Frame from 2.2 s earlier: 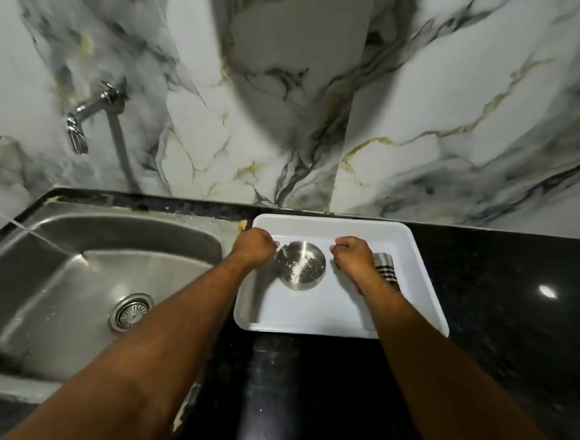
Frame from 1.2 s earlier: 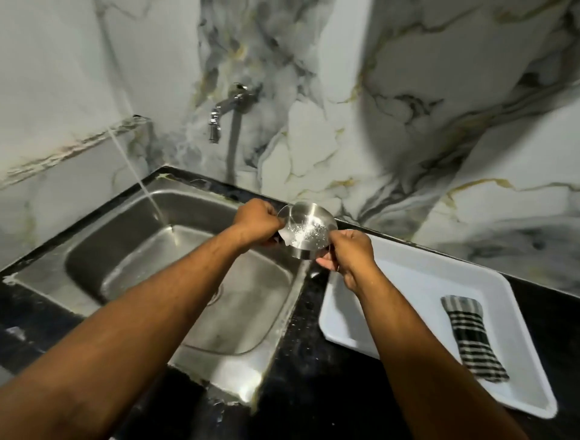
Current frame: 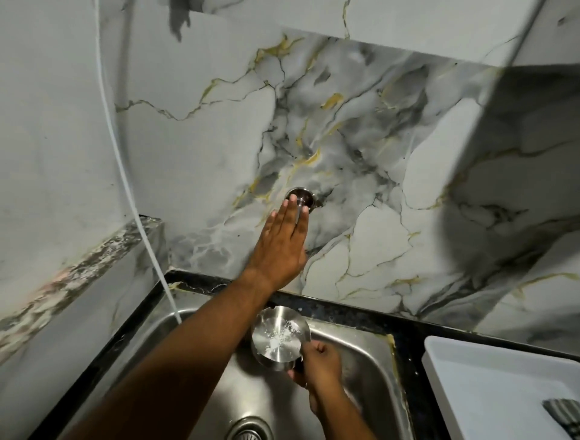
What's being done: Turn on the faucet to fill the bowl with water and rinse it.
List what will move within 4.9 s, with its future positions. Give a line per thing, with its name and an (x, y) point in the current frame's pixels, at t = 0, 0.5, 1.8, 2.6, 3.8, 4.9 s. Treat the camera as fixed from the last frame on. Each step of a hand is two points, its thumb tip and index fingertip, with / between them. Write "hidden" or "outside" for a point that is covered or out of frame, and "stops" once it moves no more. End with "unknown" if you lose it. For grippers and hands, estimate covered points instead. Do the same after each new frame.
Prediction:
stainless steel bowl: (280, 337) (286, 354) (287, 368) (292, 340) (305, 325) (451, 403)
left hand: (301, 247)/(301, 205) (297, 244)/(304, 208) (343, 240)/(316, 187) (344, 238)/(315, 186) (342, 237)/(317, 190) (418, 355)/(425, 367)
right hand: (299, 348)/(299, 350) (306, 366)/(301, 368) (310, 377)/(302, 370) (316, 353)/(308, 346) (329, 325)/(329, 313) (484, 403)/(476, 405)

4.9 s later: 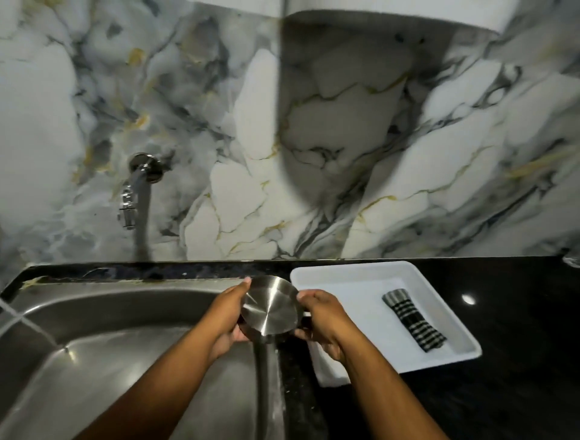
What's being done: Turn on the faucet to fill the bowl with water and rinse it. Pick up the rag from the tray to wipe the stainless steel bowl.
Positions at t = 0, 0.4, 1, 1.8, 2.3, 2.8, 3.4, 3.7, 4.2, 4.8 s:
stainless steel bowl: (271, 308) (359, 285) (343, 275) (179, 288) (126, 338) (119, 346) (145, 325) (137, 310) (138, 293) (120, 343)
black and white checked rag: (413, 319) (391, 309) (377, 287) (202, 331) (182, 362) (193, 311) (191, 352) (195, 300) (152, 329) (179, 308)
left hand: (250, 280)/(261, 288) (340, 266)/(348, 272) (322, 254)/(328, 260) (164, 255)/(172, 253) (131, 292)/(138, 299) (140, 292)/(138, 307) (153, 290)/(151, 296) (120, 277)/(131, 269) (121, 264)/(129, 263) (133, 293)/(125, 307)
right hand: (298, 301)/(289, 303) (396, 306)/(403, 285) (398, 268)/(396, 250) (158, 330)/(138, 306) (121, 369)/(88, 375) (134, 340)/(120, 310) (134, 356)/(126, 357) (157, 307)/(137, 292) (111, 334)/(95, 323) (133, 330)/(114, 318)

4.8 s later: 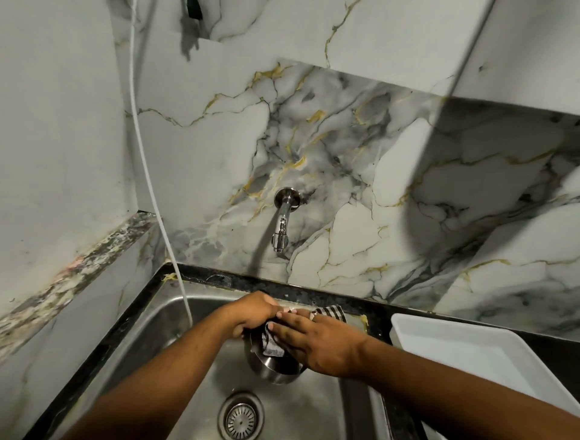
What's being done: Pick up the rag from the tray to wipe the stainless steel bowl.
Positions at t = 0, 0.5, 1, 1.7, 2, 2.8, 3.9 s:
stainless steel bowl: (275, 353) (284, 330) (293, 319) (289, 329) (292, 334) (267, 348) (272, 293)
black and white checked rag: (296, 329) (289, 337) (313, 336) (292, 364) (323, 342) (291, 324) (285, 275)
left hand: (284, 309)/(281, 321) (292, 297)/(292, 302) (285, 286)/(289, 292) (288, 299)/(289, 301) (296, 302)/(298, 304) (285, 307)/(276, 316) (273, 282)/(280, 284)
right hand: (297, 345)/(275, 329) (311, 366)/(294, 348) (316, 337)/(300, 324) (293, 362)/(268, 356) (315, 359)/(304, 349) (294, 349)/(273, 331) (297, 326)/(275, 285)

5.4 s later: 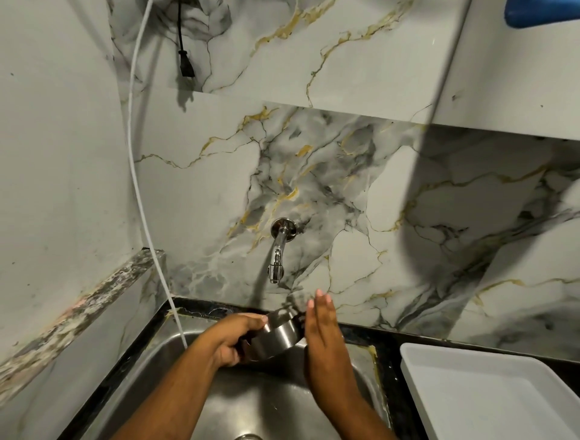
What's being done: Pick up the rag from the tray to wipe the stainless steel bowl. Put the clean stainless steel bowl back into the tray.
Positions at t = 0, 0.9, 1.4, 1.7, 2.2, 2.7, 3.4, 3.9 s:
stainless steel bowl: (273, 335) (262, 317) (256, 323) (259, 331) (255, 334) (381, 364) (483, 404) (483, 405)
black and white checked rag: (299, 311) (265, 302) (317, 313) (287, 311) (289, 359) (469, 412) (542, 416) (555, 435)
left hand: (266, 325)/(271, 324) (264, 298)/(273, 307) (232, 327)/(237, 331) (257, 328)/(262, 328) (243, 336)/(249, 341) (358, 354)/(365, 355) (454, 380)/(467, 381) (466, 402)/(468, 406)
right hand: (322, 351)/(311, 299) (288, 330)/(267, 289) (327, 319)/(334, 287) (288, 340)/(295, 291) (299, 352)/(301, 311) (475, 419)/(457, 382) (515, 426)/(516, 400) (506, 423)/(497, 415)

